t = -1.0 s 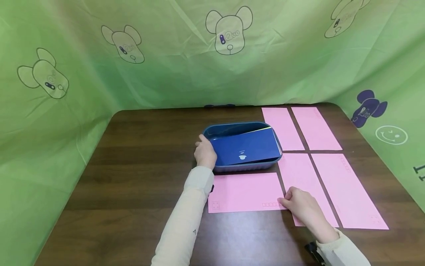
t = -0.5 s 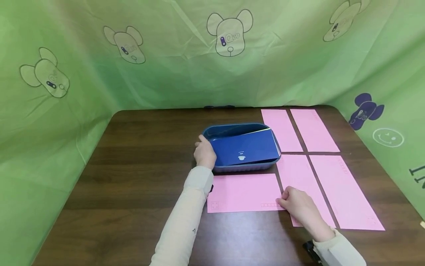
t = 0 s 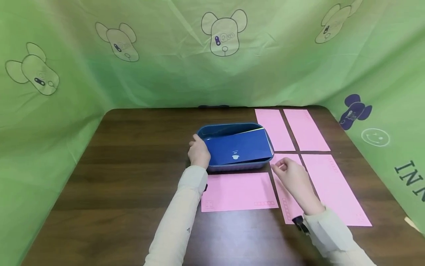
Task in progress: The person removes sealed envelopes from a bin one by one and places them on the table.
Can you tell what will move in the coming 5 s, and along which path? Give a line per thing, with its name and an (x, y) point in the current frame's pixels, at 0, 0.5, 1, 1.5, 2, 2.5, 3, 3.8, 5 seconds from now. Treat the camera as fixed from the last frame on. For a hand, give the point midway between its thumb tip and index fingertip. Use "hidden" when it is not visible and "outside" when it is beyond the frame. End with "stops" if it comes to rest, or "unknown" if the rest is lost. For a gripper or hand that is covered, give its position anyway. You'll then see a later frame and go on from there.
dark blue envelope: (238, 147) (238, 147) (239, 146) (249, 138) (247, 114) (233, 114) (232, 118) (229, 116) (225, 118)
right hand: (280, 168) (273, 154) (278, 152) (291, 137) (287, 125) (269, 118) (265, 120) (265, 120) (261, 120)

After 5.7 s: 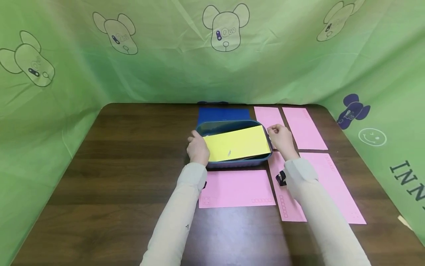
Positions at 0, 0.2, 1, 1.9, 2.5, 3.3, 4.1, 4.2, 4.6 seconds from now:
yellow envelope: (236, 143) (236, 143) (236, 143) (236, 143) (233, 146) (233, 146) (233, 138) (233, 136) (227, 134)
left hand: (201, 141) (201, 141) (201, 140) (209, 140) (209, 149) (206, 147) (206, 130) (205, 128) (200, 125)
right hand: (275, 129) (273, 134) (272, 138) stops

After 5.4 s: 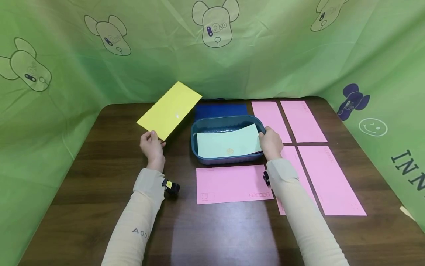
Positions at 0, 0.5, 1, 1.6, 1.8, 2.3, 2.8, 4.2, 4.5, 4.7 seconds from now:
yellow envelope: (170, 111) (167, 120) (173, 125) (173, 125) (174, 124) (178, 125) (174, 124) stops
left hand: (156, 131) (161, 140) (167, 141) (172, 140) (171, 141) (177, 138) (179, 140) (174, 131) (184, 126) (197, 130)

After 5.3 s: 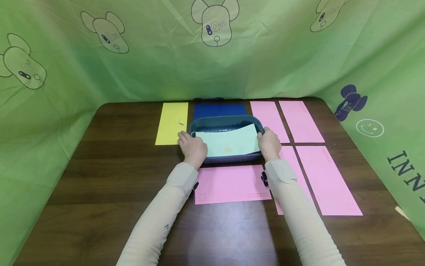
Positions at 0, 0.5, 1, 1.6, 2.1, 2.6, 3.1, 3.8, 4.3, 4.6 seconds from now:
mint green envelope: (227, 142) (227, 142) (227, 140) (225, 137) (219, 137) (201, 124) (166, 121) (138, 125) stops
left hand: (202, 145) (199, 142) (200, 136) (198, 133) (191, 134) (171, 131) (145, 141) (133, 145) (135, 145) (139, 144)

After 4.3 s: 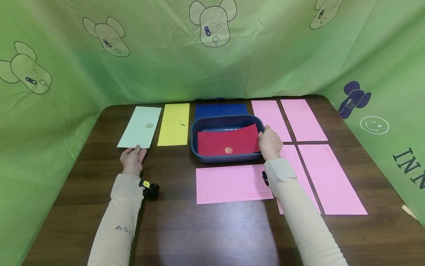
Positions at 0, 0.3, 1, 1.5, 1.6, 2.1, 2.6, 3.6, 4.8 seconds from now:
left hand: (138, 146) (141, 145) (147, 145) (146, 146) (145, 146) (145, 146) (157, 135) (216, 138) (220, 147)

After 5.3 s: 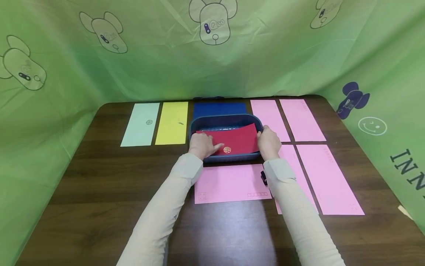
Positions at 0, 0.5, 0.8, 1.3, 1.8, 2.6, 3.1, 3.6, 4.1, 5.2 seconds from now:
red envelope: (227, 140) (226, 141) (226, 141) (227, 138) (226, 135) (225, 137) (224, 138) (221, 134) (211, 129) (179, 155)
left hand: (220, 142) (211, 137) (210, 136) (205, 121) (199, 113) (203, 117) (203, 122) (198, 119) (185, 128) (160, 174)

